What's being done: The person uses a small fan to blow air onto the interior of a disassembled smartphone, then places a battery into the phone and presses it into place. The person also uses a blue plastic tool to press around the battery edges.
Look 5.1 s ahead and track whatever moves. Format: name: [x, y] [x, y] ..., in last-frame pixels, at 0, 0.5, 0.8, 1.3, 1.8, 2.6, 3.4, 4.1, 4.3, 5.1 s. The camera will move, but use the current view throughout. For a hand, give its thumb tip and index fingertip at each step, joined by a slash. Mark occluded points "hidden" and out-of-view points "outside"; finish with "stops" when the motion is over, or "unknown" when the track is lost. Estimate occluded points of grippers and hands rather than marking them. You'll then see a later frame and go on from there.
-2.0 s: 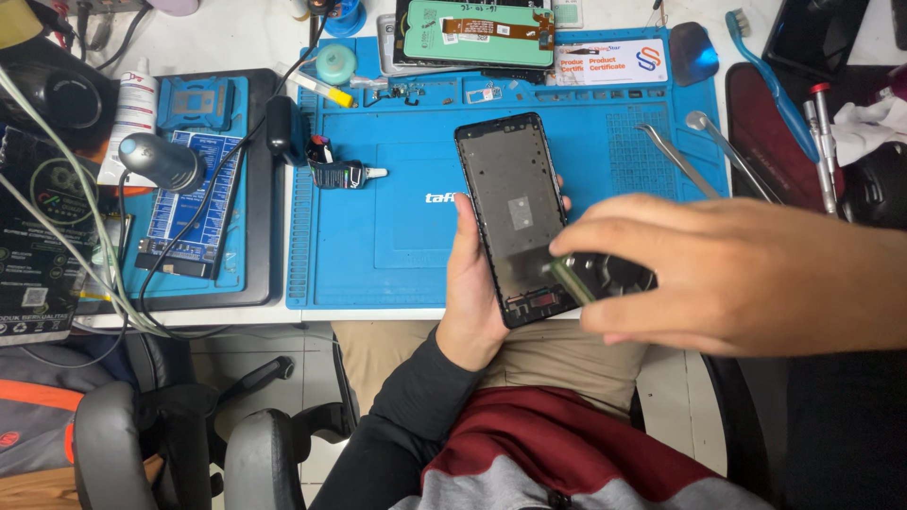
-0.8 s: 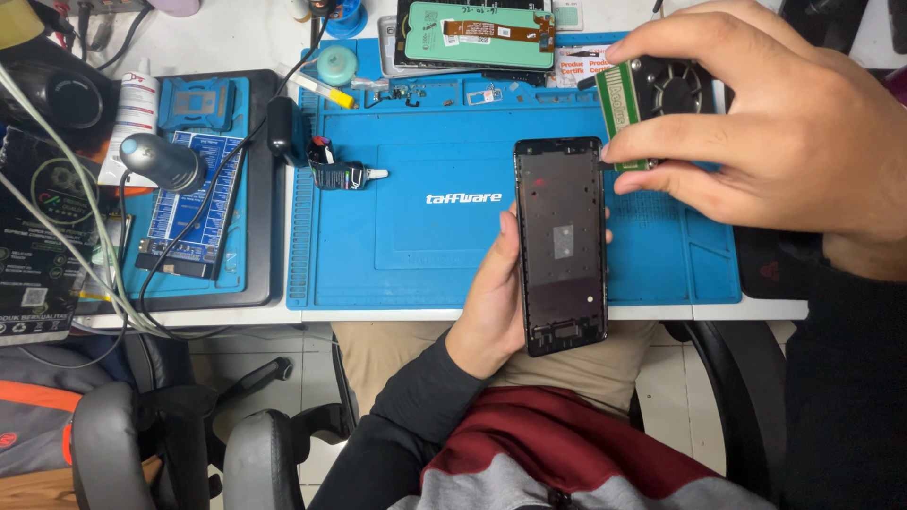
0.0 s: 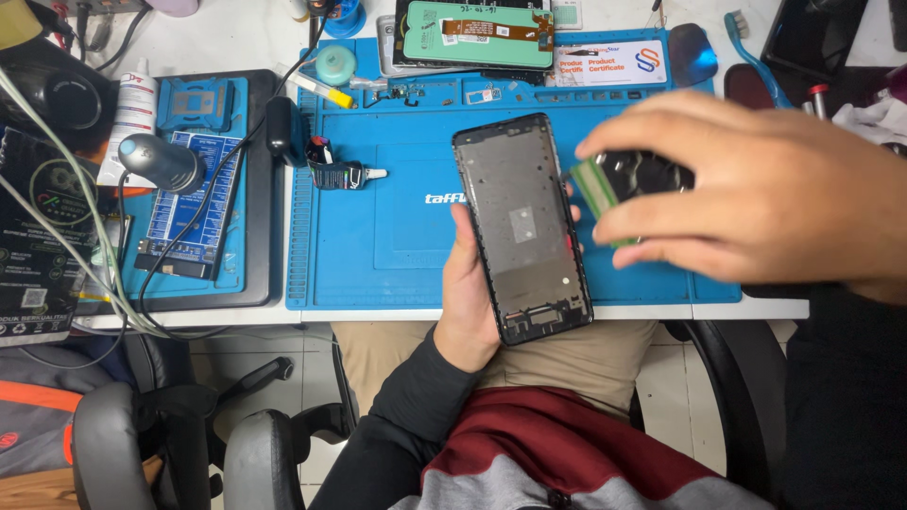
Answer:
black smartphone frame: [523, 228] [513, 223] [528, 203] [587, 257] [509, 218] [585, 275] [493, 212] [517, 245] [434, 248] [501, 237]
small black fan with green circuit board: [631, 187] [612, 267] [584, 296] [645, 95] [631, 196] [598, 184] [568, 304] [500, 143] [474, 104] [458, 146]
left hand: [450, 203]/[547, 187] [446, 208]/[534, 179] [481, 216]/[524, 172] [530, 232]/[586, 197] [446, 196]/[524, 165] [547, 216]/[604, 233] [428, 195]/[510, 167] [462, 216]/[531, 208] [368, 250]/[433, 193] [429, 220]/[523, 192]
right hand: [627, 269]/[606, 235] [623, 340]/[611, 309] [599, 355]/[589, 334] [633, 200]/[616, 149] [627, 283]/[610, 245] [580, 267]/[557, 228] [565, 373]/[527, 328] [492, 203]/[474, 123] [460, 138]/[450, 78] [571, 157]/[538, 173]

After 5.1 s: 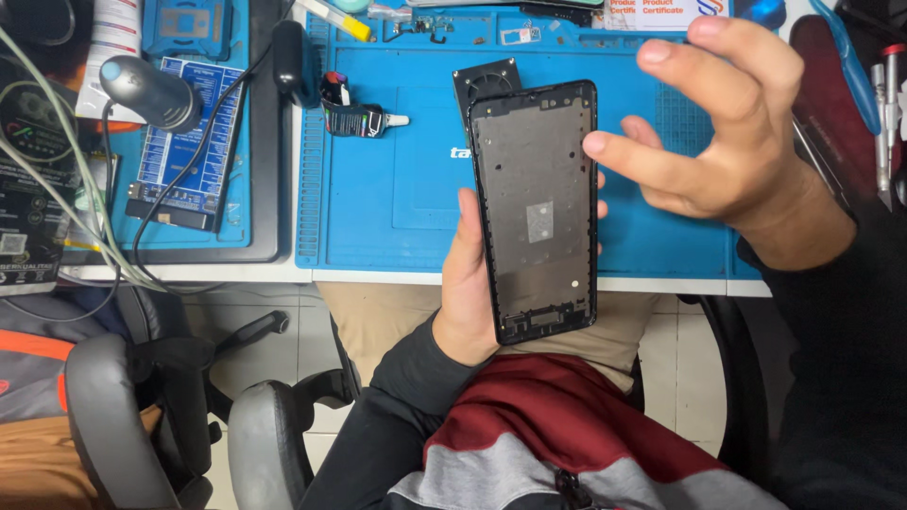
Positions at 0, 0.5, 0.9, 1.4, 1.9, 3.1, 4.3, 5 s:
black smartphone frame: [537, 214] [485, 187] [395, 164] [464, 177] [454, 174] [455, 186] [530, 211] [527, 212]
replacement phone screen with orange flex cable: outside outside outside outside hidden [664, 242] [674, 209] [671, 215]
left hand: [459, 190]/[565, 163] [402, 166]/[504, 133] [312, 170]/[387, 98] [387, 159]/[477, 116] [374, 167]/[461, 108] [424, 248]/[437, 144] [564, 270]/[497, 154] [584, 273]/[523, 158]
right hand: [627, 124]/[590, 142] [716, 70]/[709, 67] [551, 14]/[588, 8] [513, 46]/outside unknown

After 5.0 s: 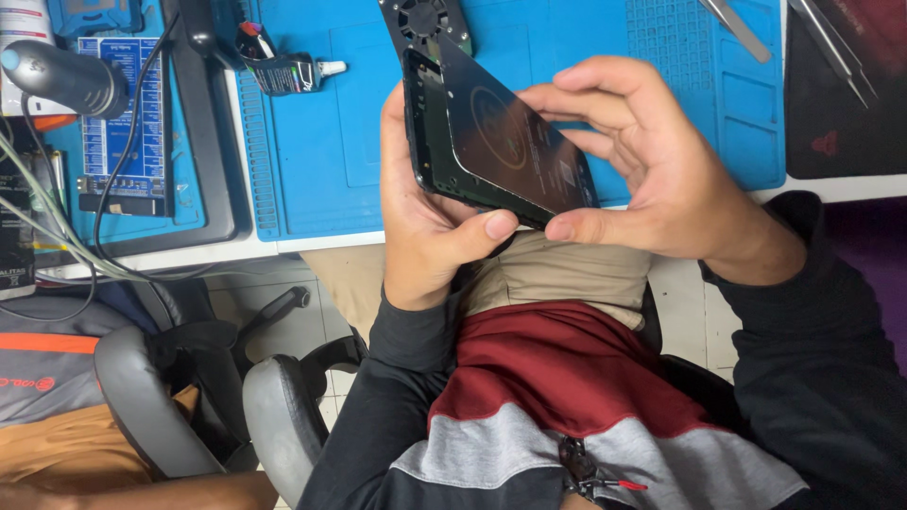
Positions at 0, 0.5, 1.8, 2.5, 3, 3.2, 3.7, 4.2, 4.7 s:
black smartphone frame: [442, 153] [444, 153] [464, 158] [470, 164] [543, 253] [571, 230] [595, 195] [569, 93] [560, 114]
replacement phone screen with orange flex cable: [513, 137] [514, 138] [501, 141] [501, 151] [553, 273] [580, 241] [604, 206] [602, 105] [595, 122]
left hand: [510, 215]/[434, 88] [513, 212]/[435, 84] [519, 218]/[443, 83] [523, 236]/[434, 88] [344, 292]/[469, 75] [494, 232]/[561, 146] [532, 287]/[575, 145] [525, 252]/[444, 27] [527, 251]/[452, 61]
right hand: [559, 238]/[569, 89] [560, 240]/[566, 85] [549, 245]/[543, 111] [542, 254]/[532, 132] [595, 259]/[604, 282] [605, 272]/[583, 327] [620, 212]/[583, 313] [627, 223]/outside [543, 255]/[566, 38]

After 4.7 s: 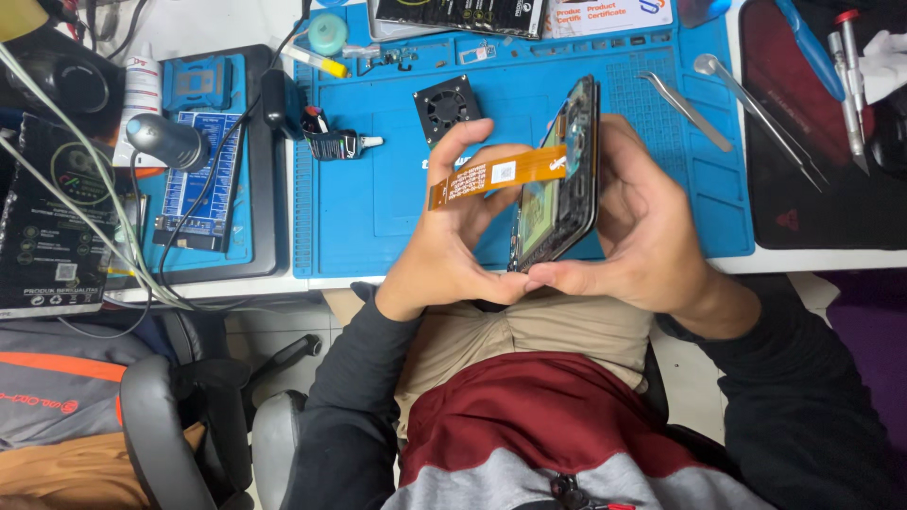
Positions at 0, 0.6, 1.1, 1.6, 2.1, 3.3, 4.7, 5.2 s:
black smartphone frame: [558, 177] [552, 207] [516, 246] [510, 253] [501, 254] [512, 246] [517, 255] [541, 256]
replacement phone screen with orange flex cable: [584, 184] [564, 206] [538, 245] [531, 250] [527, 249] [535, 241] [540, 251] [559, 253]
left hand: [531, 284]/[480, 136] [451, 346]/[310, 118] [534, 321]/[516, 176] [523, 332]/[504, 193] [528, 332]/[488, 185] [538, 332]/[488, 175] [535, 344]/[497, 187] [535, 342]/[522, 194]
right hand: [543, 281]/[562, 125] [549, 293]/[568, 141] [539, 300]/[537, 176] [538, 298]/[540, 188] [540, 308]/[529, 228] [553, 310]/[531, 243] [557, 318]/[535, 251] [567, 317]/[548, 254]

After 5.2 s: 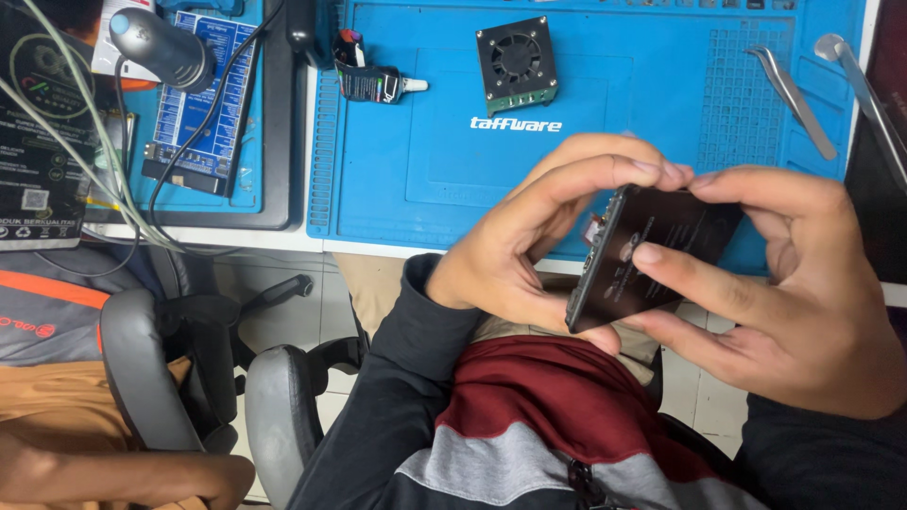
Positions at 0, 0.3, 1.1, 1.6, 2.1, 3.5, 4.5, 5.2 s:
black smartphone frame: [631, 255] [645, 247] [692, 198] [697, 196] [691, 186] [656, 147] [542, 152] [532, 168]
replacement phone screen with orange flex cable: [655, 255] [664, 247] [694, 201] [700, 197] [694, 186] [655, 151] [542, 155] [534, 173]
left hand: [609, 354]/[636, 182] [614, 337]/[637, 178] [584, 219]/[614, 133] [590, 210]/[617, 134] [583, 197]/[603, 111] [501, 151]/[483, 66] [420, 126]/[418, 85] [474, 146]/[444, 119]
right hand: [636, 322]/[642, 255] [645, 310]/[646, 248] [678, 263]/[645, 209] [677, 263]/[643, 200] [679, 258]/[642, 184] [839, 157]/[829, 121] [663, 220]/[676, 179] [642, 230]/[644, 212]

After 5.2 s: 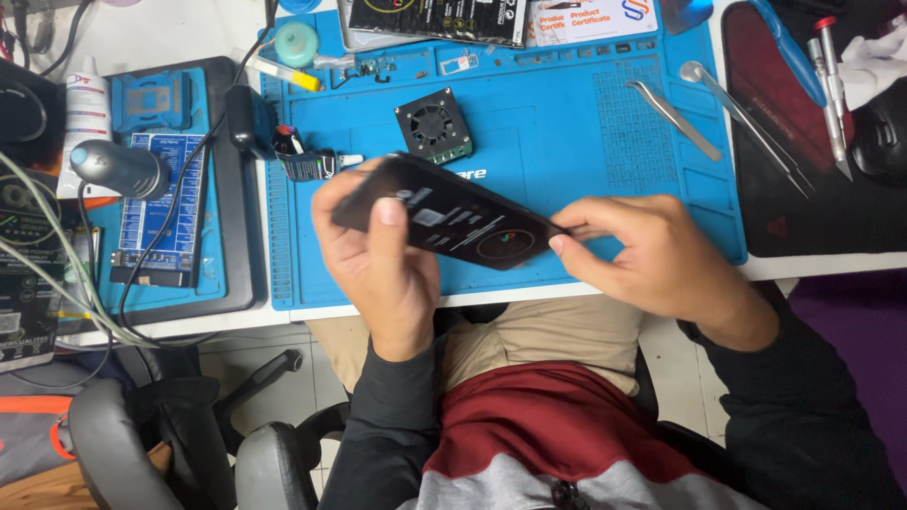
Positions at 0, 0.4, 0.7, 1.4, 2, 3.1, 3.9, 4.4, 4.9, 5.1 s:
black smartphone frame: [451, 211] [471, 209] [478, 210] [535, 229] [547, 209] [562, 218] [464, 169] [449, 167] [453, 170] [464, 168]
replacement phone screen with orange flex cable: [453, 215] [474, 214] [482, 216] [538, 240] [548, 221] [560, 231] [464, 169] [449, 167] [453, 170] [464, 168]
left hand: [393, 203]/[366, 185] [459, 203]/[439, 187] [477, 206]/[460, 189] [541, 241]/[530, 217] [519, 213]/[513, 189] [541, 220]/[538, 192] [480, 213]/[426, 152] [462, 182]/[429, 158] [480, 191]/[434, 160] [505, 198]/[450, 154]
right hand: [558, 247]/[557, 231] [550, 246]/[551, 231] [546, 236]/[548, 214] [583, 214]/[584, 197] [593, 193]/[591, 165] [570, 208]/[565, 179] [585, 185]/[588, 171] [556, 226]/[572, 226] [578, 215]/[576, 215] [583, 223]/[589, 227]

